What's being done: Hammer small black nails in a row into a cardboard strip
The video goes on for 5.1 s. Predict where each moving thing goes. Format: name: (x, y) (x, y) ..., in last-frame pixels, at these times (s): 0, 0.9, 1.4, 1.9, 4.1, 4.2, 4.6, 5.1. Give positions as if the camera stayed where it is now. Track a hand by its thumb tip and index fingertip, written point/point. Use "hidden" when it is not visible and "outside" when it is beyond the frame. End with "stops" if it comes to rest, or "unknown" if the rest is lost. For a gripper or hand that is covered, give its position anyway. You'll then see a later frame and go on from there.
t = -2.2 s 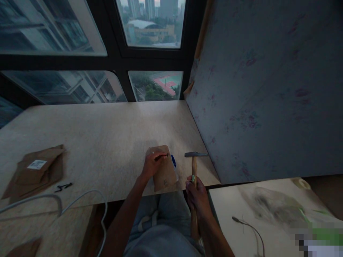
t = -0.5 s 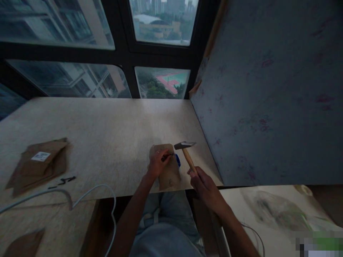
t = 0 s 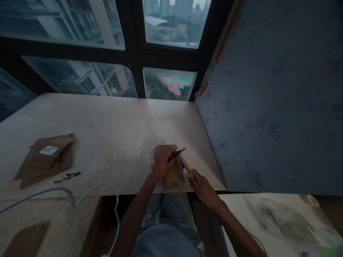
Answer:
wooden-handled hammer: (186, 166) (189, 167) (190, 167) (195, 171) hidden (181, 185) (192, 191) (210, 190)
small black nail: hidden hidden hidden hidden (70, 181) (69, 179) (127, 163) (166, 156)
left hand: (174, 158)/(175, 151) (175, 157)/(176, 151) (175, 157)/(176, 152) (175, 158)/(176, 150) (68, 175)/(68, 169) (67, 173)/(67, 168) (126, 160)/(127, 155) (167, 156)/(166, 151)
right hand: (189, 174)/(190, 182) (189, 174)/(191, 181) (191, 175)/(193, 183) (195, 179)/(194, 186) unknown

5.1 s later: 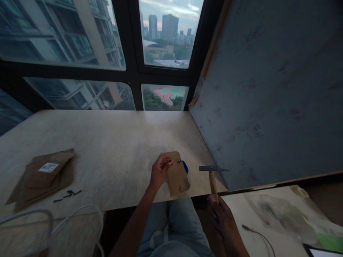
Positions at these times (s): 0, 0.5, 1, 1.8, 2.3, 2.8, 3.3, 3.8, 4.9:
wooden-handled hammer: (214, 188) (207, 179) (199, 177) (196, 177) (195, 174) (194, 169) (195, 170) (198, 176) (192, 183)
small black nail: (170, 161) (176, 162) (176, 162) (177, 162) (177, 163) (176, 163) (177, 162) (178, 162) hidden
left hand: (172, 161)/(170, 157) (176, 162)/(175, 157) (176, 162)/(174, 156) (176, 163)/(176, 159) (176, 164)/(176, 159) (176, 164)/(177, 159) (176, 164)/(177, 158) (176, 165)/(176, 156) (71, 202)/(72, 194)
right hand: (211, 195)/(210, 203) (206, 186)/(205, 194) (194, 183)/(195, 188) (190, 184)/(192, 188) unknown

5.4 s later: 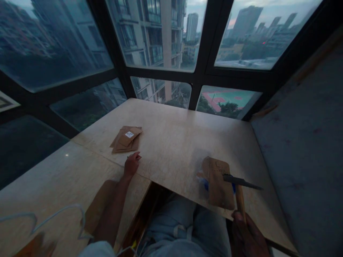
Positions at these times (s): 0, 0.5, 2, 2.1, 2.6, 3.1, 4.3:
wooden-handled hammer: (241, 203) (253, 209) (263, 213) (263, 209) (241, 190) (248, 190) (253, 203)
small black nail: (138, 156) (193, 160) (224, 171) stops
left hand: (140, 158)/(141, 153) (194, 162)/(192, 156) (222, 171)/(222, 166) (223, 172)/(222, 167) (222, 173)/(222, 168) (221, 172)/(221, 165) (211, 169)/(217, 162)
right hand: (236, 213)/(233, 219) (248, 216)/(244, 227) (260, 219)/(255, 229) (262, 216)/(253, 222) (242, 198)/(239, 206) (246, 196)/(243, 204) (251, 210)/(248, 221)

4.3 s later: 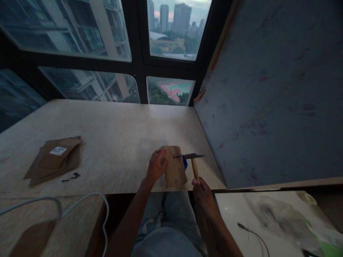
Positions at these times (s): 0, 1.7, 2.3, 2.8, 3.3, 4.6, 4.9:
wooden-handled hammer: (196, 173) hidden (177, 176) (179, 178) (185, 177) (199, 178) (199, 178)
small black nail: hidden (58, 185) (57, 183) (87, 170) (130, 162) (172, 156) (173, 156)
left hand: (164, 158)/(167, 150) (57, 186)/(56, 182) (58, 182)/(54, 182) (84, 170)/(84, 167) (127, 161)/(129, 159) (171, 157)/(170, 151) (172, 157)/(172, 151)

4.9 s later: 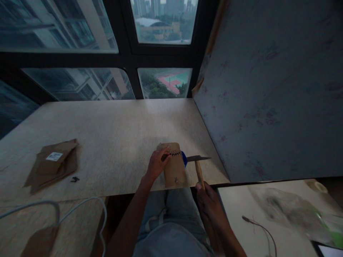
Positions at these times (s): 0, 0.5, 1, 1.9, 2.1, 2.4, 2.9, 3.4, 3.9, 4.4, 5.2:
wooden-handled hammer: (200, 176) (193, 168) (187, 165) (185, 163) (187, 165) (189, 166) (192, 171) (185, 174) (180, 175) (181, 176) (192, 176)
small black nail: hidden hidden hidden hidden hidden hidden hidden hidden (70, 185) (68, 187) (146, 162)
left hand: (170, 155)/(170, 148) (170, 156)/(170, 148) (170, 156)/(170, 149) (171, 156)/(171, 149) (171, 157)/(171, 148) (166, 158)/(167, 148) (105, 173)/(102, 167) (66, 190)/(63, 183) (65, 189)/(69, 181) (66, 191)/(65, 185) (147, 165)/(143, 157)
right hand: (198, 184)/(199, 193) (190, 176)/(189, 182) (185, 174)/(186, 180) (185, 172)/(186, 178) (186, 173)/(187, 180) (188, 175)/(189, 182) (189, 180)/(191, 187) (181, 183)/(184, 188) (176, 185)/(181, 190) (176, 187)/(180, 188) unknown

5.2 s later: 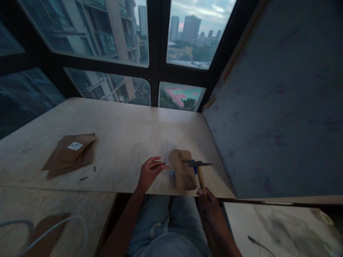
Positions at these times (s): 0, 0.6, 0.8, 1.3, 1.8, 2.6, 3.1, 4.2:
wooden-handled hammer: (205, 182) (211, 183) (209, 182) (208, 181) (195, 172) (195, 172) (196, 170) (204, 180)
small black nail: (162, 163) (178, 159) (179, 159) (180, 160) (180, 159) (180, 161) stops
left hand: (164, 165)/(160, 159) (179, 160)/(178, 154) (179, 159)/(179, 154) (180, 160)/(180, 156) (180, 160)/(180, 158) (180, 162)/(179, 160) (180, 162)/(179, 159) (140, 165)/(139, 159)

